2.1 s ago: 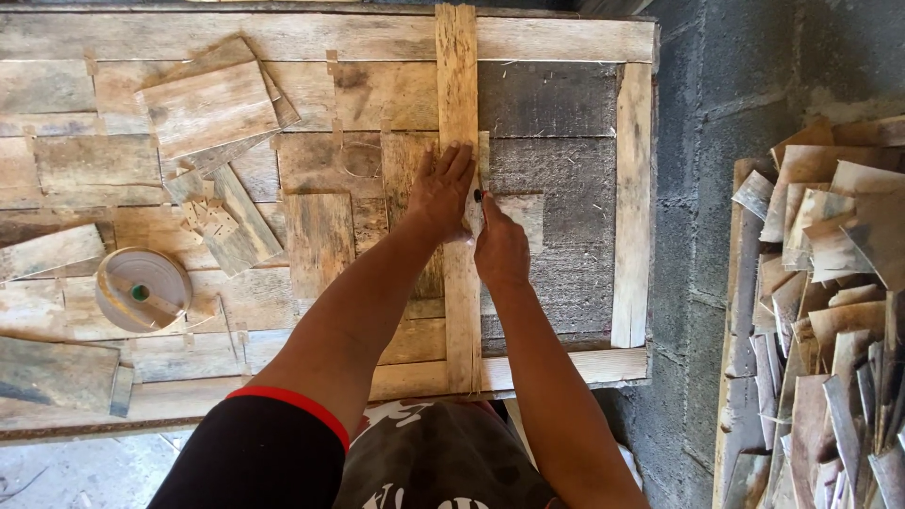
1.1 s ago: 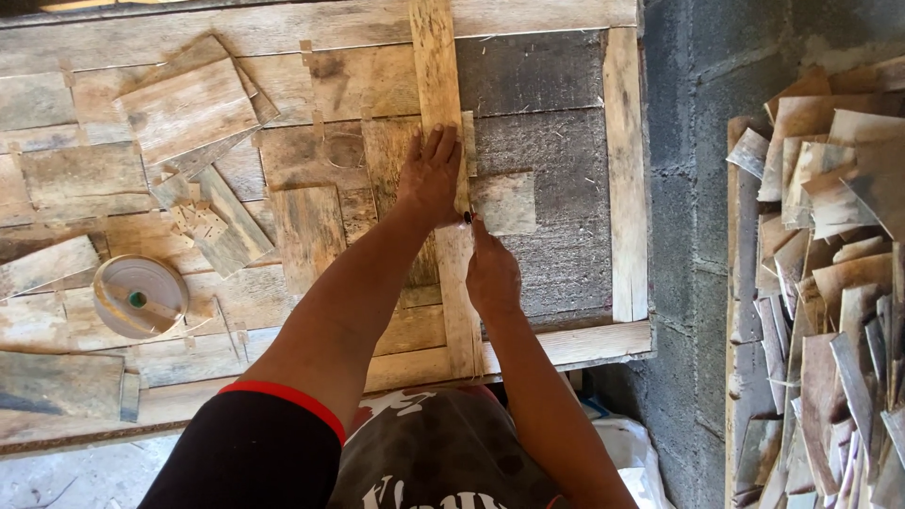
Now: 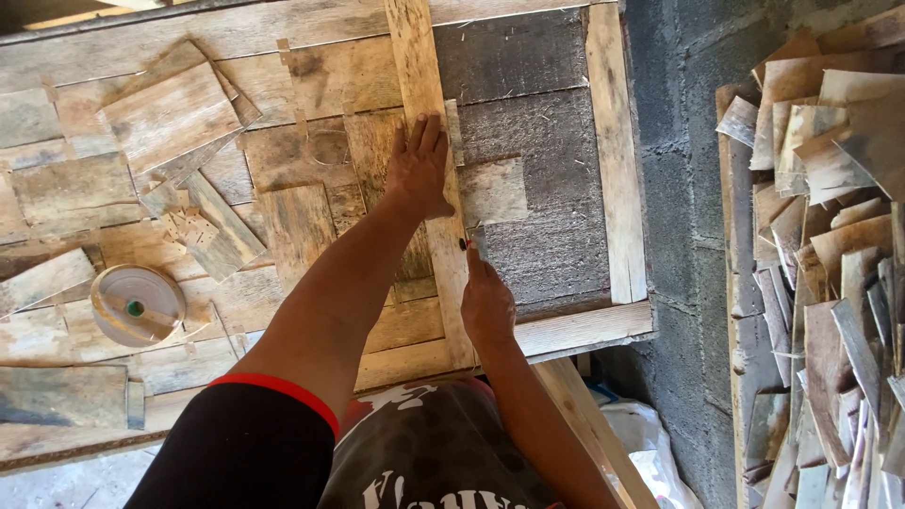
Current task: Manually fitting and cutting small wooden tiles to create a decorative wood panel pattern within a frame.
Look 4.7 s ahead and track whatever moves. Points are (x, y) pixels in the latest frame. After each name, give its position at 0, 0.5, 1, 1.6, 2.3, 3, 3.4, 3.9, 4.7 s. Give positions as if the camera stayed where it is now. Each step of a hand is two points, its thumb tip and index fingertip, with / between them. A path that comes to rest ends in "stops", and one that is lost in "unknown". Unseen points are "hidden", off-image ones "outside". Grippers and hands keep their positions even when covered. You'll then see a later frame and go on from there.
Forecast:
red utility knife: (468, 252) (471, 263) (472, 271) (473, 279) (474, 294) (486, 301) (464, 151) (456, 143) (457, 162)
right hand: (472, 279)/(475, 243) (476, 290)/(479, 253) (477, 300)/(480, 261) (477, 310)/(481, 270) (478, 325)/(483, 286) (490, 326)/(492, 291) (468, 174)/(469, 138) (458, 160)/(463, 126) (468, 184)/(463, 152)

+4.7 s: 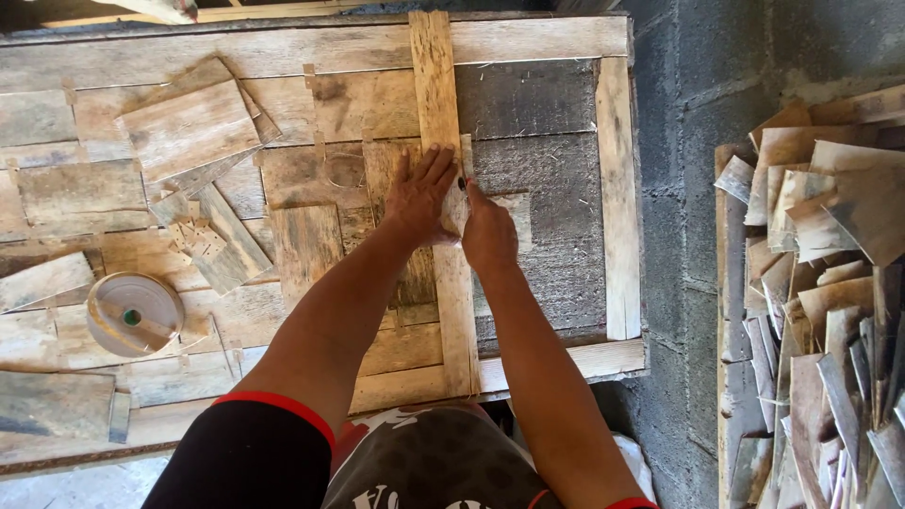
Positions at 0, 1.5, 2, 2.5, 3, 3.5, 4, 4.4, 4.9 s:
long wooden straightedge strip: (447, 204) (446, 194) (446, 188) (439, 205) (439, 205) (439, 205) (437, 210) (439, 205) (562, 188)
red utility knife: (467, 192) (481, 345) (514, 270) (542, 283) (559, 346) (427, 346) (466, 312) (474, 309) (575, 291)
left hand: (457, 247)/(455, 161) (454, 244)/(453, 154) (457, 236)/(446, 154) (457, 401)/(453, 363) (475, 456)/(464, 427) (382, 379)/(365, 361) (248, 426)/(266, 427) (268, 430)/(236, 442) outside
right hand: (476, 214)/(473, 183) (486, 370)/(490, 335) (479, 290)/(492, 285) (513, 297)/(523, 292) (533, 353)/(539, 350) (421, 363)/(427, 355) (433, 338)/(458, 310) (451, 317)/(474, 297) (549, 295)/(566, 287)

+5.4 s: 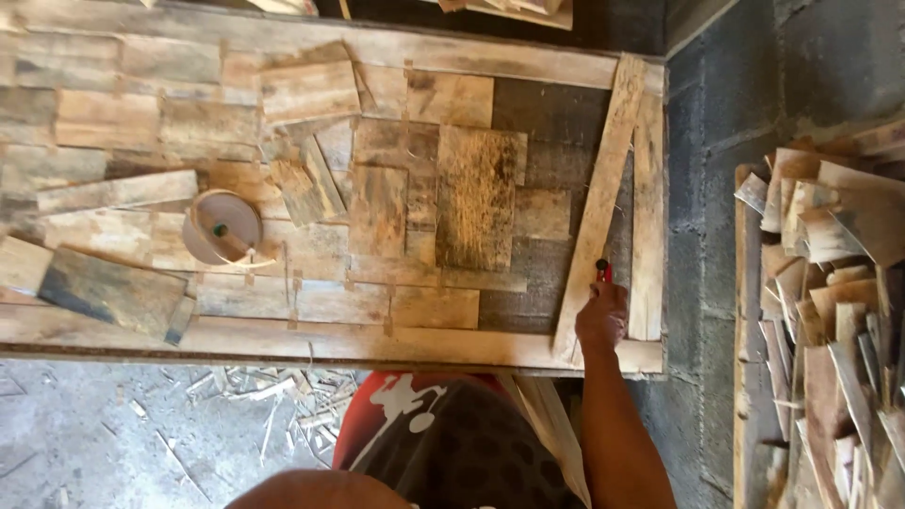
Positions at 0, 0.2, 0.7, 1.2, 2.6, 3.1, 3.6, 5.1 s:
large dark-speckled veneer sheet: (475, 198) (475, 198) (468, 190) (478, 166) (506, 200) (506, 195) (504, 194) (536, 165)
small orange-streaked veneer tile: (378, 211) (378, 211) (378, 211) (378, 211) (368, 199) (368, 202) (387, 206) (492, 191)
left hand: (447, 343)/(414, 279) (433, 278)/(420, 246) (434, 260)/(422, 255) (426, 205)/(431, 211) (384, 238)/(345, 218) (384, 236)/(340, 214) (369, 221)/(367, 217) (467, 206)/(463, 200)
right hand: (593, 290)/(594, 283) (594, 284)/(598, 275) (498, 246)/(510, 230) (515, 232)/(533, 206) (536, 239)/(549, 229) (492, 249)/(487, 225) (483, 257)/(484, 228) (489, 238)/(523, 193)

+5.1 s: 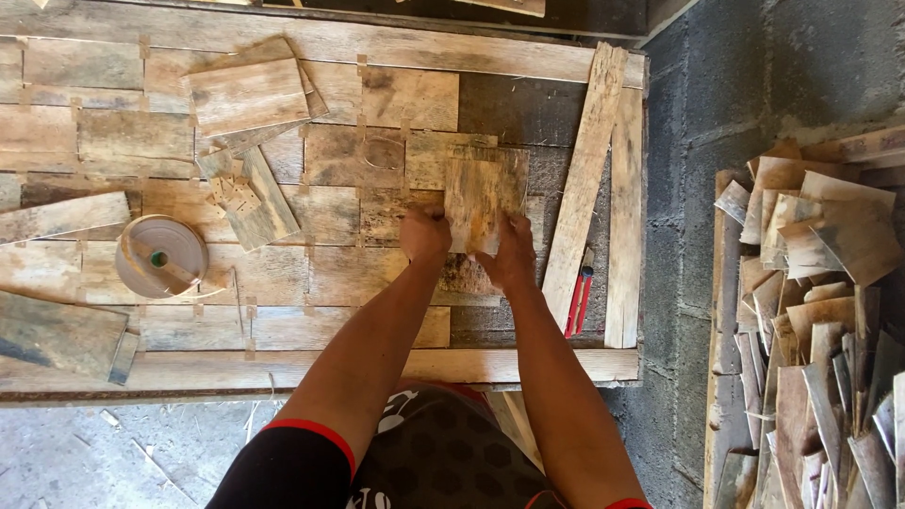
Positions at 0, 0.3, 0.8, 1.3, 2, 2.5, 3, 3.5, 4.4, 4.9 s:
long wooden straightedge strip: (580, 191) (580, 191) (580, 191) (580, 191) (580, 191) (580, 191) (580, 191) (571, 201) (547, 167) (476, 201)
small orange-streaked veneer tile: (472, 206) (473, 206) (474, 204) (472, 206) (471, 204) (473, 205) (472, 207) (475, 209) (478, 210) (465, 190)
left hand: (447, 220)/(443, 214) (444, 219)/(441, 218) (449, 218)/(445, 216) (445, 219)/(443, 217) (440, 219)/(435, 180) (447, 223)/(458, 217) (446, 233)/(455, 224) (445, 229)/(457, 219) (452, 237)/(466, 213) (442, 232)/(460, 194)
right hand: (470, 257)/(505, 207) (472, 254)/(505, 209) (472, 255)/(504, 208) (469, 257)/(504, 209) (468, 257)/(502, 211) (470, 257)/(500, 212) (479, 256)/(505, 213) (530, 308)/(575, 284) (505, 313)/(555, 289) (459, 309)/(502, 280)

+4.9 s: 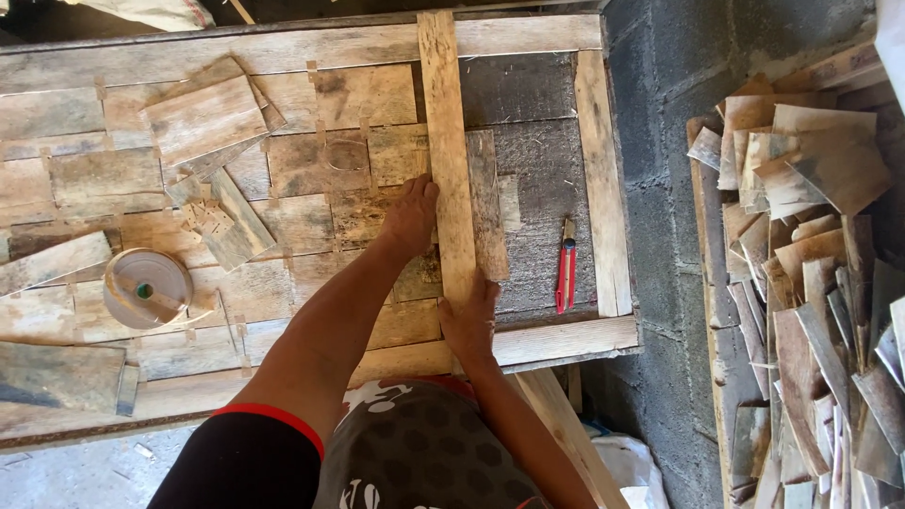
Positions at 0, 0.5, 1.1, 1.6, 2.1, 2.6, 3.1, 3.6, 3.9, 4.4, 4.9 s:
small orange-streaked veneer tile: (426, 181) (420, 170) stops
right hand: (443, 301)/(483, 266) (440, 301)/(478, 264) (440, 300)/(479, 264) (440, 279)/(477, 242) stops

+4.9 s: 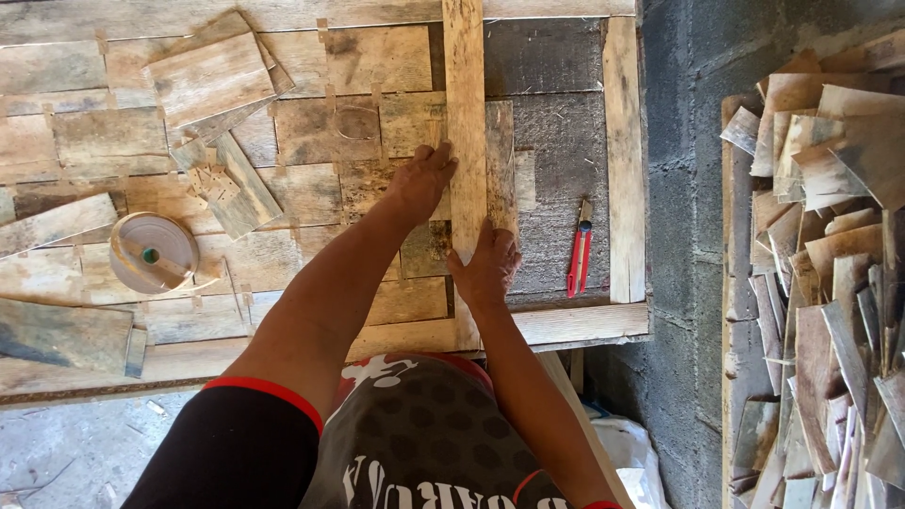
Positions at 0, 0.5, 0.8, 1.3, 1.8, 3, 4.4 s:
left hand: (424, 191)/(453, 159) (467, 225)/(452, 169) stops
right hand: (451, 256)/(492, 220) (450, 262)/(490, 225) (450, 261)/(494, 222) (450, 256)/(492, 221) (451, 254)/(490, 219) (450, 256)/(492, 220) (531, 240)/(559, 230)

